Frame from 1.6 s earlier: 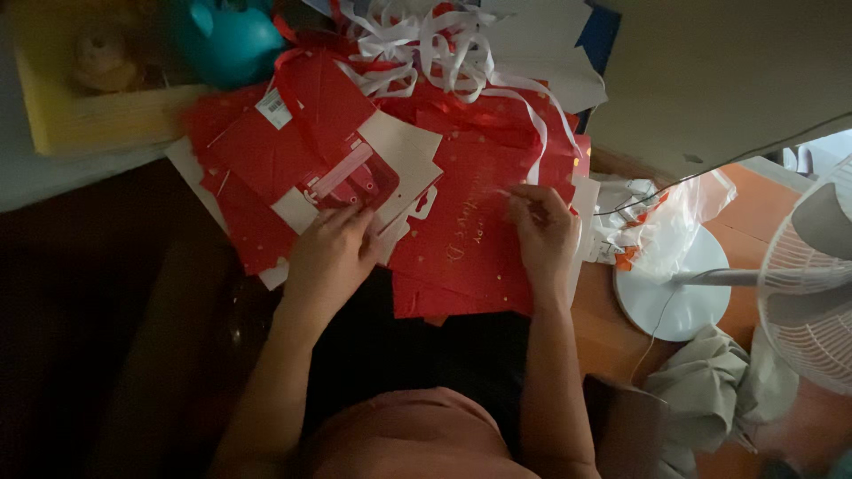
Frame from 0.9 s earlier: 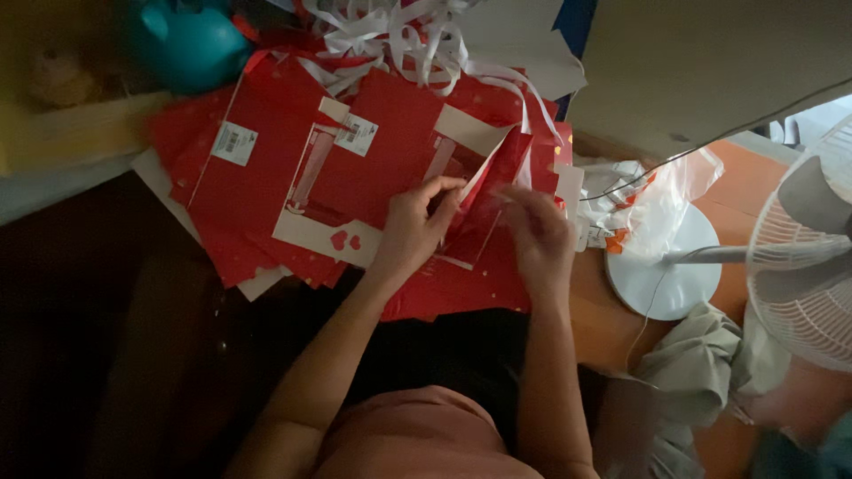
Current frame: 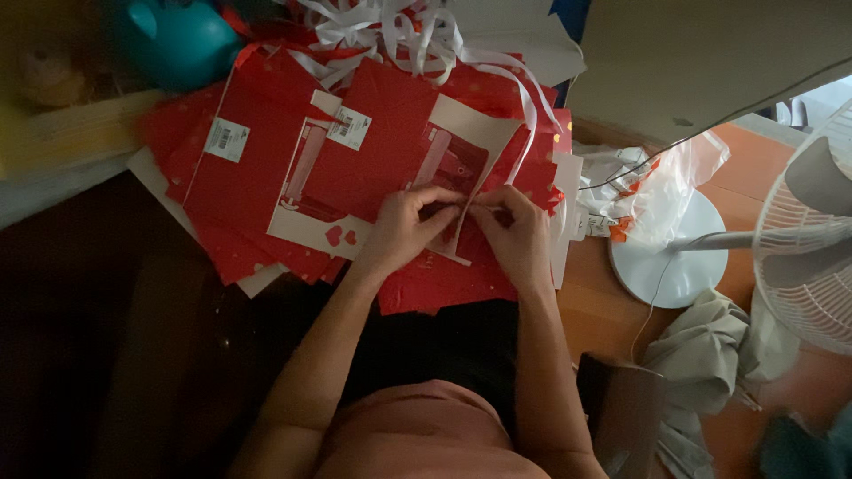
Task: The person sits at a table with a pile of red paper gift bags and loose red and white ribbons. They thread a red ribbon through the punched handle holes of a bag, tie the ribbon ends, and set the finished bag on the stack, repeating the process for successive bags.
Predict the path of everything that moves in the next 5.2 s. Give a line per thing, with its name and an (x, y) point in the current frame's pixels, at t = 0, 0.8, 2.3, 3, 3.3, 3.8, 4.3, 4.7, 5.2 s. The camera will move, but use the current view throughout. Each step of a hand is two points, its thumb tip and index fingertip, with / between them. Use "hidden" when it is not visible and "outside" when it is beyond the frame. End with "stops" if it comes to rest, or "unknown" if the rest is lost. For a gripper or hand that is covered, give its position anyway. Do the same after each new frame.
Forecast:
red and cream printed gift bag: (413, 157) (415, 157) (417, 155) (401, 158) (368, 157) (362, 130) (365, 131) (399, 192) (386, 196)
white ribbon: (528, 133) (490, 190) (408, 174) (376, 203) (362, 188) (406, 163) (446, 170) (386, 212) (424, 251)
left hand: (457, 209)/(466, 200) (464, 207)/(455, 169) (405, 169)/(422, 179) (340, 186)/(363, 167) (348, 160)/(369, 158) (384, 180)/(398, 174) (420, 194)/(438, 186) (402, 139)/(416, 152) (455, 189)/(451, 194)
right hand: (478, 209)/(480, 200) (475, 210)/(478, 199) (475, 211)/(479, 202) (478, 203)/(492, 173) (480, 192)/(476, 179) (429, 200)/(443, 183) (450, 200)/(459, 188) (482, 197)/(490, 191) (484, 200)/(489, 183)

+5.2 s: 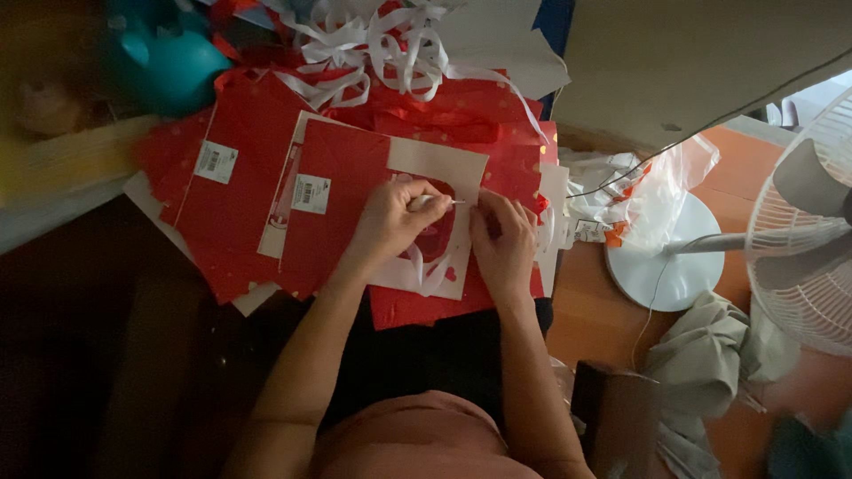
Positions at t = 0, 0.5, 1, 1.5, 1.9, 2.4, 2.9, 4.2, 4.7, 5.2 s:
red and cream printed gift bag: (379, 210) (380, 209) (379, 208) (380, 207) (380, 208) (380, 206) (380, 208) (381, 206) (379, 222) (393, 226)
white ribbon: (418, 263) (421, 268) (422, 270) (425, 273) (439, 237) (448, 231) (448, 240) (492, 193) (509, 197) (477, 238)
left hand: (447, 201)/(444, 206) (450, 198)/(442, 203) (448, 180)/(446, 178) (460, 200)/(439, 179) (455, 190)/(443, 194) (458, 193)/(446, 195) (455, 191)/(442, 193) (455, 190)/(444, 197) (455, 203)/(439, 212) (474, 289)/(457, 286)
right hand: (476, 211)/(480, 195) (476, 210)/(480, 191) (474, 204)/(469, 186) (464, 200)/(464, 188) (505, 190)/(501, 181) (484, 196)/(481, 190) (466, 204)/(468, 194) (524, 196)/(513, 189) (474, 210)/(460, 189) (455, 262)/(446, 244)

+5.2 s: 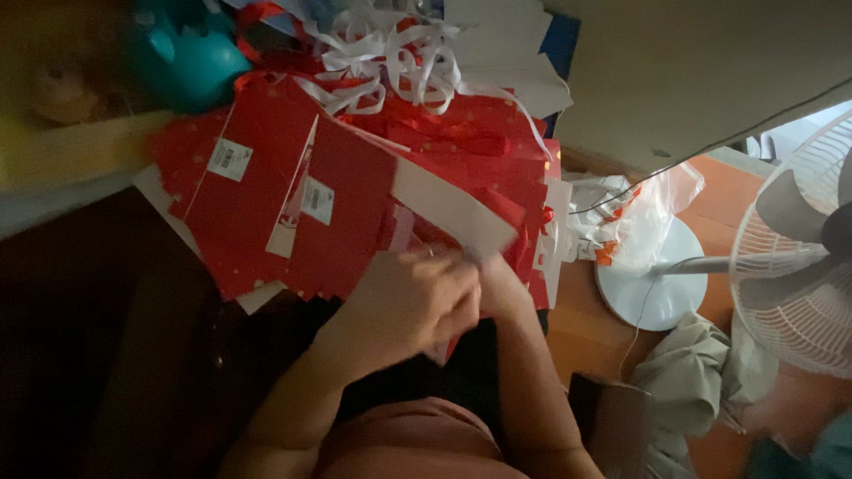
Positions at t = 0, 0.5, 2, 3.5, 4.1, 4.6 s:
red and cream printed gift bag: (397, 233) (416, 254) (525, 171) (421, 185) (405, 172) (404, 171)
white ribbon: (480, 247) (441, 294) hidden (456, 259) (458, 242) (451, 248)
white ribbon: (501, 93) (501, 93) hidden (494, 92) (483, 109) (494, 150)
left hand: (479, 295)/(462, 292) (431, 283)/(403, 291) (481, 235)/(473, 230) (474, 219)/(453, 224) (472, 203)/(449, 211) (462, 215)/(446, 220)
right hand: (453, 272)/(445, 254) (448, 309)/(444, 287) (540, 239)/(547, 228) (550, 156)/(549, 151) (525, 194)/(520, 177) (480, 211)/(483, 203)

